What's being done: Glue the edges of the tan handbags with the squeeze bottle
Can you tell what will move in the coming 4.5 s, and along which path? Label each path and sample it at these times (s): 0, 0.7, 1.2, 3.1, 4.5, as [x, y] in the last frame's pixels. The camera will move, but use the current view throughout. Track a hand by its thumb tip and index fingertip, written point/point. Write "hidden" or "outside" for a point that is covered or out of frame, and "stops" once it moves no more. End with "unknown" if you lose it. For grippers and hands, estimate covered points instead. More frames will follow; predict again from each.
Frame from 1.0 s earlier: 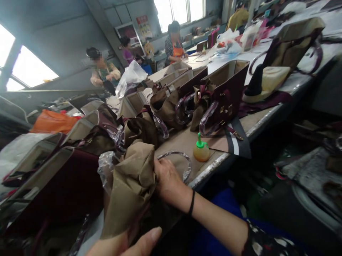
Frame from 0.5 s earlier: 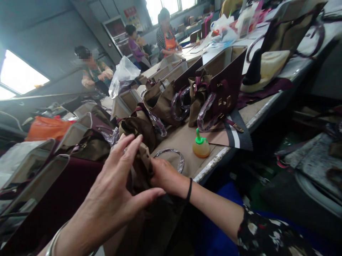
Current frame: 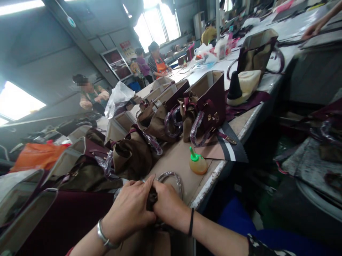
tan handbag with olive lining: [147, 235] [155, 244] [155, 242] [157, 243] [156, 236]
glue squeeze bottle with green nozzle: [198, 164] [198, 164] [198, 164] hidden [216, 202]
left hand: [148, 213]/[154, 183] [145, 200]/[156, 196] [160, 205]/[155, 196] [167, 189]/[167, 182] [169, 189]/[164, 184]
right hand: [155, 202]/[147, 192] [173, 199]/[167, 182] [172, 199]/[172, 203] unknown

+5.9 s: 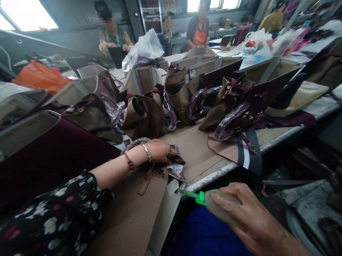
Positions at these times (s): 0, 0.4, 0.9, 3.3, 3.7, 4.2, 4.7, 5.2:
tan handbag with olive lining: [140, 210] [141, 211] [137, 212] [149, 173] [151, 173] [160, 158] [162, 163] [162, 171]
glue squeeze bottle with green nozzle: [220, 206] [216, 221] [216, 209] [215, 215] [215, 218] [215, 197] [218, 196] [221, 202]
left hand: [172, 164]/[166, 160] [172, 164]/[165, 160] [172, 164]/[165, 160] [178, 127]/[162, 130] [174, 126]/[157, 130] [168, 115]/[150, 126] [162, 129]/[155, 133] [153, 143]/[152, 146]
right hand: [231, 210]/[210, 198] [228, 220]/[205, 208] [227, 224]/[205, 212] [223, 224]/[207, 208] [222, 224]/[209, 208] [219, 203]/[209, 187] [223, 202]/[211, 187] [223, 208]/[214, 192]

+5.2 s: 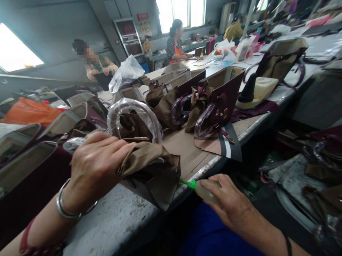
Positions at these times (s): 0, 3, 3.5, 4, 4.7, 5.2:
tan handbag with olive lining: [145, 169] hidden [137, 176] [138, 172] [139, 167] [126, 179]
glue squeeze bottle with green nozzle: [207, 191] [203, 192] [201, 208] [200, 209] [204, 188] [202, 200]
right hand: [211, 196]/[200, 183] [206, 202]/[197, 188] [206, 208]/[194, 196] [205, 215]/[193, 202] [207, 191]/[199, 177] [205, 203]/[196, 189]

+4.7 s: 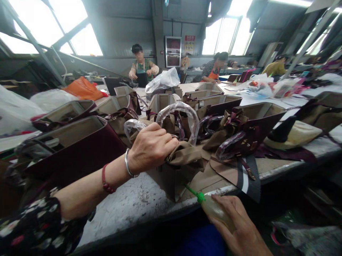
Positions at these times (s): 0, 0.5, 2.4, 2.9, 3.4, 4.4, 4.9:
tan handbag with olive lining: [171, 165] [159, 171] [147, 192] [147, 192] [152, 188] [151, 187] [152, 185]
glue squeeze bottle with green nozzle: [215, 211] [210, 223] [207, 228] [203, 238] outside [196, 251] [195, 239]
left hand: [178, 141]/[173, 143] [156, 161]/[158, 161] [106, 208]/[119, 209] [109, 211]/[122, 211] [124, 201]/[134, 197] [126, 200]/[134, 202] [128, 198]/[137, 198]
right hand: [216, 216]/[213, 198] [211, 227]/[206, 209] [208, 234]/[202, 216] [205, 244]/[196, 222] outside/[186, 248] outside/[188, 242] [198, 251]/[189, 227]

